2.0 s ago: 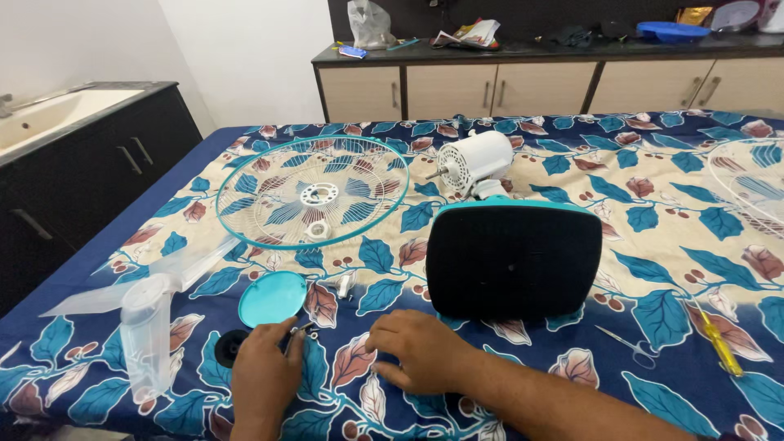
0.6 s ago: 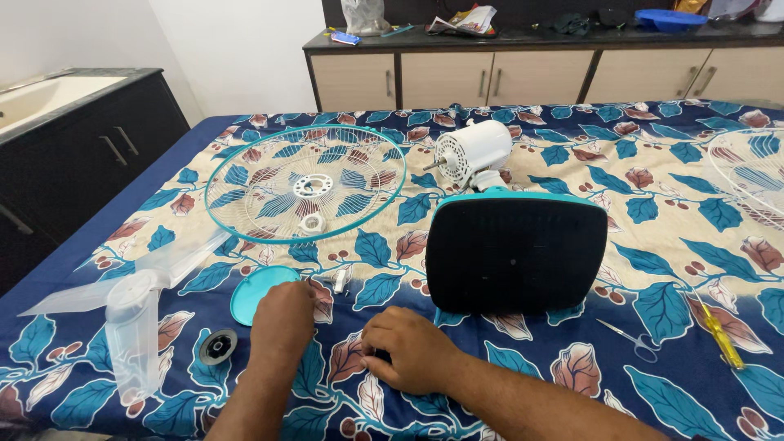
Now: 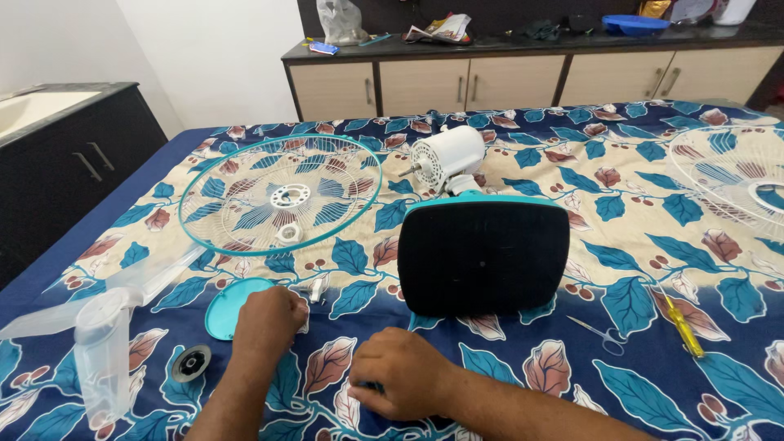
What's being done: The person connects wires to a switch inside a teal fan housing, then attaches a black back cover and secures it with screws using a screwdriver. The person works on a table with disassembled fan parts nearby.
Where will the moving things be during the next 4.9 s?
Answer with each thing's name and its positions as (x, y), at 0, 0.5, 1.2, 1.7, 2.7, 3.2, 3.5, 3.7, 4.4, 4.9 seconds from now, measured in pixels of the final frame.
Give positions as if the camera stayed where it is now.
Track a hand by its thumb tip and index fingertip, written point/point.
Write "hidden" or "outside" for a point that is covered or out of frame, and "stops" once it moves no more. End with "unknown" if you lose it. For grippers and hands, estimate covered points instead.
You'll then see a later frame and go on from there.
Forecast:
teal table fan body with black base cover: (483, 247) (483, 247) (483, 247) (483, 247) (476, 244) (468, 232) (469, 233) (471, 233) stops
small silver screw: hidden hidden hidden hidden hidden (546, 302) (548, 293) (546, 291) (556, 287) (555, 289)
left hand: (302, 305)/(300, 307) (474, 322)/(469, 316) (503, 324)/(501, 315) (507, 331)/(505, 326) (456, 302)/(400, 263) (447, 285)/(408, 276) stops
right hand: (352, 396)/(358, 384) (470, 315)/(442, 324) (612, 302)/(594, 285) (550, 322)/(554, 297) (556, 301)/(557, 298) (548, 303)/(550, 299) (552, 299)/(555, 295) (551, 297)/(554, 292) (545, 296)/(542, 271) (543, 294)/(537, 270)

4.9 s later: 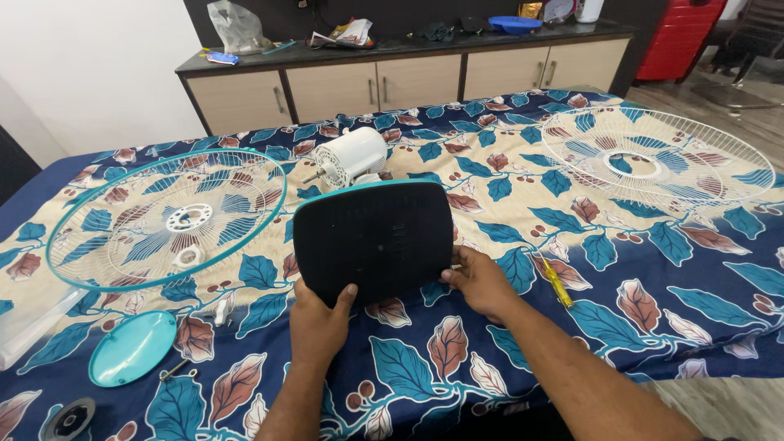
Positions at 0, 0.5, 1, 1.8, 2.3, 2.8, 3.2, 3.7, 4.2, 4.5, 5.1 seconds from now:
yellow screwdriver: (552, 279) (552, 279) (552, 279) (494, 293) (475, 301) (481, 301) (481, 299) (480, 301) (481, 301) (475, 295) (474, 305)
right hand: (444, 274)/(437, 253) (444, 271)/(436, 248) (466, 242)/(458, 236) (491, 298)/(494, 285) (473, 306)/(475, 296) (476, 303)/(476, 297) (468, 304)/(481, 297) (464, 306)/(478, 298) (463, 301)/(481, 292) (471, 291)/(478, 301) (468, 289)/(462, 304)

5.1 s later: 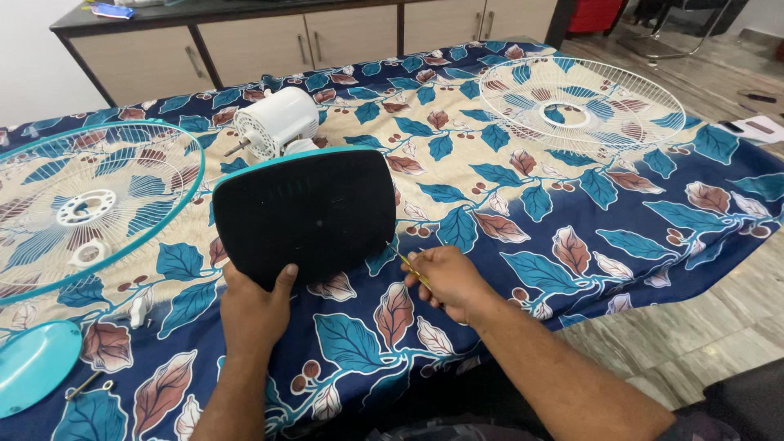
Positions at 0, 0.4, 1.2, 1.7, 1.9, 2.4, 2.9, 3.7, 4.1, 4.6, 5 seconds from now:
yellow screwdriver: (415, 272) (419, 279) (418, 265) (410, 253) (415, 259) (412, 255) (412, 257) (415, 258) (412, 252) (418, 255) (409, 243)
right hand: (410, 256)/(405, 272) (407, 261)/(399, 270) (413, 249)/(407, 270) (410, 250)/(407, 260) (404, 266)/(414, 255) (405, 261)/(411, 261) (404, 259)/(408, 264) (404, 261)/(413, 254) (409, 246)/(407, 256) (406, 240)/(402, 257) (407, 249)/(412, 246)

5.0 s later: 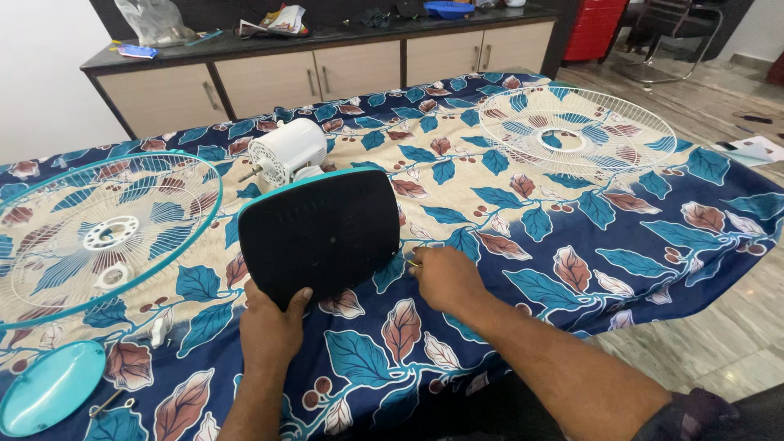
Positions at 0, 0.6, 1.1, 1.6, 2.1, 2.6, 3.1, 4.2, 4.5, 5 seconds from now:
teal table fan body with black base cover: (320, 225) (320, 226) (319, 227) (319, 226) (319, 221) (319, 221) (319, 221) (317, 228) (333, 224) (358, 218)
yellow screwdriver: (414, 265) (416, 258) (412, 258) (464, 238) hidden hidden hidden (498, 253) stops
small silver screw: hidden hidden hidden hidden hidden hidden hidden hidden (411, 271) (380, 290)
left hand: (310, 290)/(259, 280) (310, 291)/(263, 281) (307, 293)/(261, 284) (309, 294)/(267, 286) (344, 274)/(336, 269) (434, 253)/(433, 251) (438, 247)/(434, 248) (273, 290)/(235, 270) (299, 290)/(273, 269) (338, 309)/(316, 267)
right hand: (412, 271)/(417, 267) (408, 266)/(413, 272) (409, 265)/(414, 272) (456, 243)/(461, 240) (469, 254)/(473, 249) (468, 258)/(473, 255) (469, 256)/(474, 254) (410, 272)/(412, 269) (410, 273)/(412, 269) (386, 294)/(384, 286)

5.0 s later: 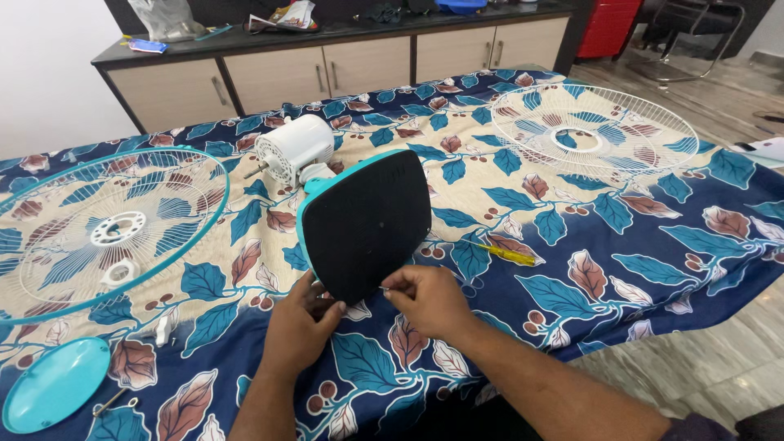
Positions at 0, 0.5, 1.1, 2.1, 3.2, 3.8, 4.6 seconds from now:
yellow screwdriver: (506, 254) (506, 254) (506, 254) (506, 254) (433, 274) (397, 313) (394, 318)
small silver screw: (383, 289) (350, 302) (350, 303) (352, 298) hidden (350, 299) (350, 299)
right hand: (389, 294)/(387, 285) (356, 305)/(355, 298) (352, 303)/(359, 300) (355, 298)/(368, 297) (443, 288)/(450, 275) (401, 326)/(395, 305) (398, 329)/(393, 308)

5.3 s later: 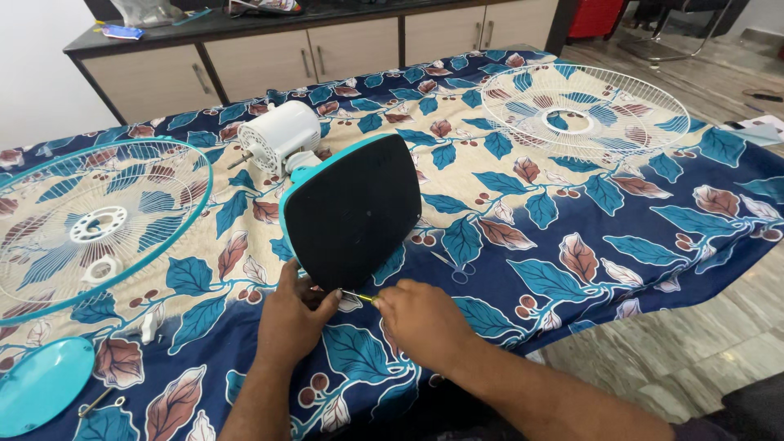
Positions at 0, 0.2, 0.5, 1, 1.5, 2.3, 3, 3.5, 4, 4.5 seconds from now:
right hand: (377, 303)/(381, 301) (374, 314)/(384, 298) (374, 311)/(381, 317) (371, 318)/(380, 317) (374, 317)/(379, 309) (369, 303)/(381, 309) (368, 298)/(371, 300) (368, 304)/(371, 304) (369, 313)/(380, 310) (370, 304)/(371, 305)

